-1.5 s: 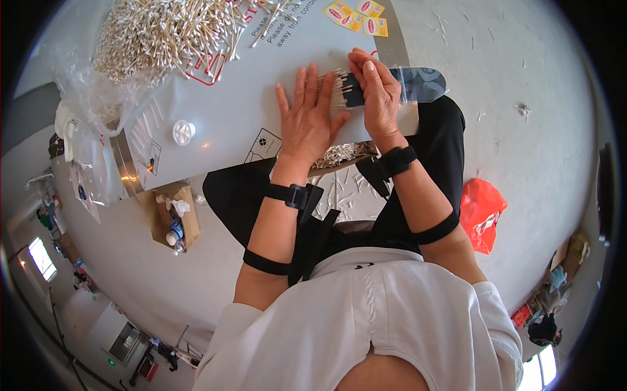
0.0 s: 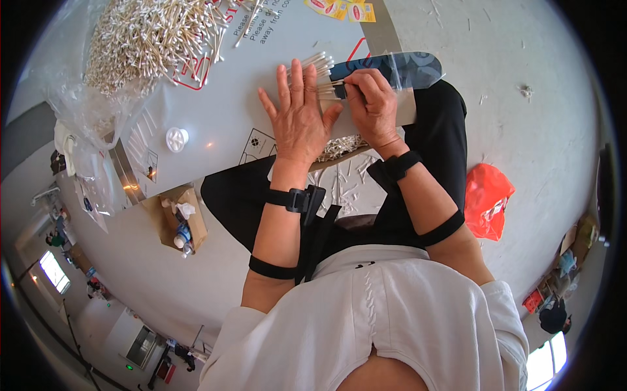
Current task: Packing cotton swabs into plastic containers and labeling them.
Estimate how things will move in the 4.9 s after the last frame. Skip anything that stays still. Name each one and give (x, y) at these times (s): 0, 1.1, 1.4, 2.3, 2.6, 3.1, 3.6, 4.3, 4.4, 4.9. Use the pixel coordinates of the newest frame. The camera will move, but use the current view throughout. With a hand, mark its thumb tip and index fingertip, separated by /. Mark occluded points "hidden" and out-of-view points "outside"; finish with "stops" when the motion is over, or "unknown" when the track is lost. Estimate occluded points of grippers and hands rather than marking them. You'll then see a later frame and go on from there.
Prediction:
left hand: (343, 106)/(310, 68) (324, 88)/(305, 64) (307, 65)/(306, 63) (305, 96)/(302, 92) (324, 135)/(312, 111) (330, 87)/(296, 51) (308, 84)/(307, 61) (339, 122)/(303, 83) (323, 106)/(291, 74) (250, 31)/(244, 29)
right hand: (349, 85)/(351, 83) (348, 88)/(349, 84) (348, 88)/(349, 84) (360, 79)/(358, 75) (366, 88)/(362, 86) (365, 90)/(362, 90) stops

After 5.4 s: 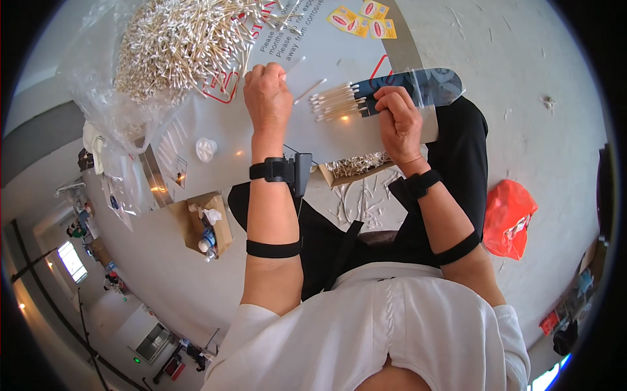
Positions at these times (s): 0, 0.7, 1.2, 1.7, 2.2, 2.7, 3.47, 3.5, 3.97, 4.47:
left hand: (285, 78)/(283, 74) (299, 90)/(292, 77) (315, 72)/(325, 62) (369, 122)/(332, 83) (359, 121)/(323, 84) (307, 99)/(296, 74) (356, 137)/(328, 101) (355, 134)/(324, 99) (306, 96)/(296, 71) (350, 130)/(326, 102)
right hand: (385, 106)/(384, 107) (390, 103)/(386, 99) (360, 67)/(353, 53) (403, 78)/(386, 67) (393, 85)/(378, 69) (376, 74)/(362, 58) (399, 86)/(387, 75) (400, 85)/(388, 73) (367, 76)/(357, 57) (387, 82)/(373, 69)

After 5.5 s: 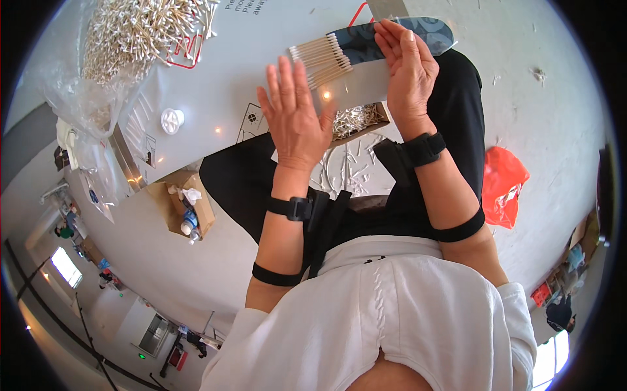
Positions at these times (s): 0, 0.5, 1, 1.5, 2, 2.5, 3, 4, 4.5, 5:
bunch of cotton swabs: (320, 61) (321, 56) (321, 52) (321, 57) (323, 57) (324, 56) (331, 53) stops
right hand: (409, 30)/(387, 21) (417, 37)/(392, 29) (407, 37)/(387, 30) (393, 36)/(375, 22) (353, 26)/(341, 10) (383, 40)/(375, 36) (359, 60)/(355, 56) (357, 68)/(356, 63) (355, 66)/(349, 50) (353, 64)/(350, 54)

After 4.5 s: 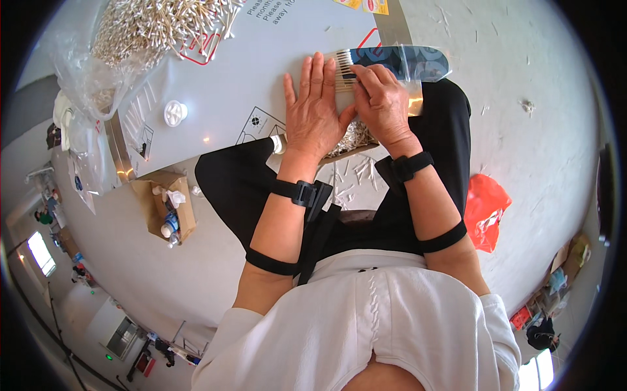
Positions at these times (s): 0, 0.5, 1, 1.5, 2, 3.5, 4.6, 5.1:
bunch of cotton swabs: (340, 71) (340, 72) (340, 71) (340, 71) (341, 72) (362, 64) (400, 62) (389, 64)
small clear plastic bag: (426, 64) (426, 64) (426, 64) (426, 64) (426, 64) (419, 62) (419, 64) (404, 63)
right hand: (358, 84)/(355, 69) (357, 83)/(355, 73) (359, 81)/(357, 73) (357, 74)/(353, 64) (355, 66)/(350, 58) (408, 65)/(414, 63) (446, 73)/(442, 78) (410, 52)/(409, 53)

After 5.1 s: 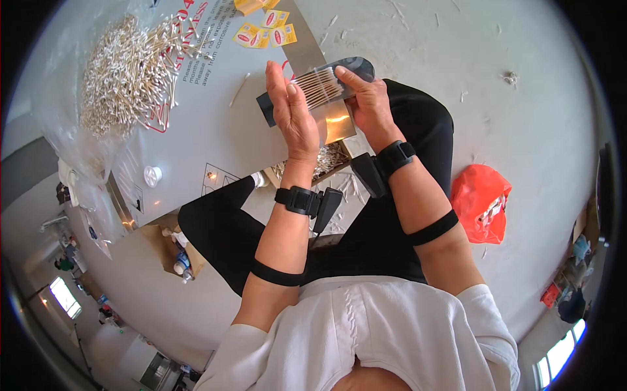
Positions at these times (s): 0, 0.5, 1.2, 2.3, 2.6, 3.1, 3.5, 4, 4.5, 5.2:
bunch of cotton swabs: (317, 88) (323, 86) (327, 84) stops
yellow paper label: (283, 36) (283, 36) (283, 36) (283, 36) (283, 36) (283, 36) (284, 38) (273, 51) (297, 91) (308, 90)
left hand: (290, 84)/(272, 63) (290, 83)/(275, 61) (292, 81)/(277, 58) (295, 86)/(275, 64) (286, 83)/(273, 60) (273, 57)/(260, 46) (278, 41)/(273, 32) (271, 49)/(269, 51) (290, 85)/(286, 90) (298, 83)/(295, 88)
right hand: (338, 67)/(341, 67) (338, 67)/(337, 68) (345, 76)/(343, 73) (355, 62)/(344, 72) (349, 64)/(341, 70) (346, 67)/(342, 72) (348, 66)/(341, 74) (346, 68)/(340, 75) (345, 66)/(340, 74) (341, 68)/(338, 72)

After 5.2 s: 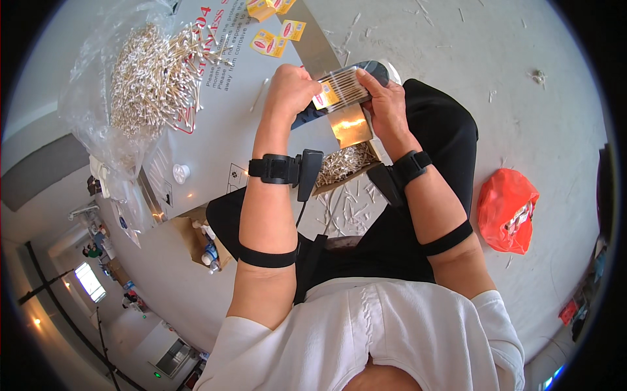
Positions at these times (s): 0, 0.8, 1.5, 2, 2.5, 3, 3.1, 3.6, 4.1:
yellow paper label: (325, 95) (334, 93) (342, 90) stops
single cotton swab: (259, 96) (259, 96) (259, 96) (259, 96) (259, 96) (259, 96) (259, 96) (261, 120) (263, 143)
left hand: (317, 87)/(314, 92) (325, 85)/(321, 91) (326, 84)/(324, 87) (311, 90)/(291, 72) (359, 116)/(310, 85) (282, 115)/(255, 100) (263, 112)/(243, 100) (265, 125)/(259, 122) (227, 100)/(223, 101)
right hand: (358, 71)/(356, 75) (357, 71)/(355, 75) (358, 71)/(355, 76) (359, 69)/(356, 74) (360, 68)/(358, 76) (402, 63)/(404, 61) (388, 65)/(404, 49) (284, 124)/(278, 118) (287, 133)/(285, 131)

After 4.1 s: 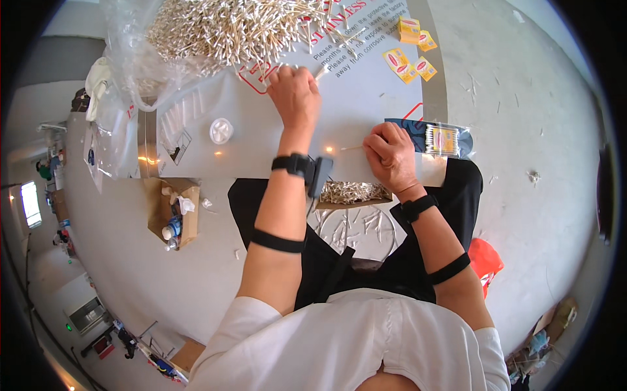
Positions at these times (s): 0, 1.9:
few cotton swabs: (319, 73) (357, 123)
left hand: (311, 82)/(308, 82) (297, 66)/(295, 51)

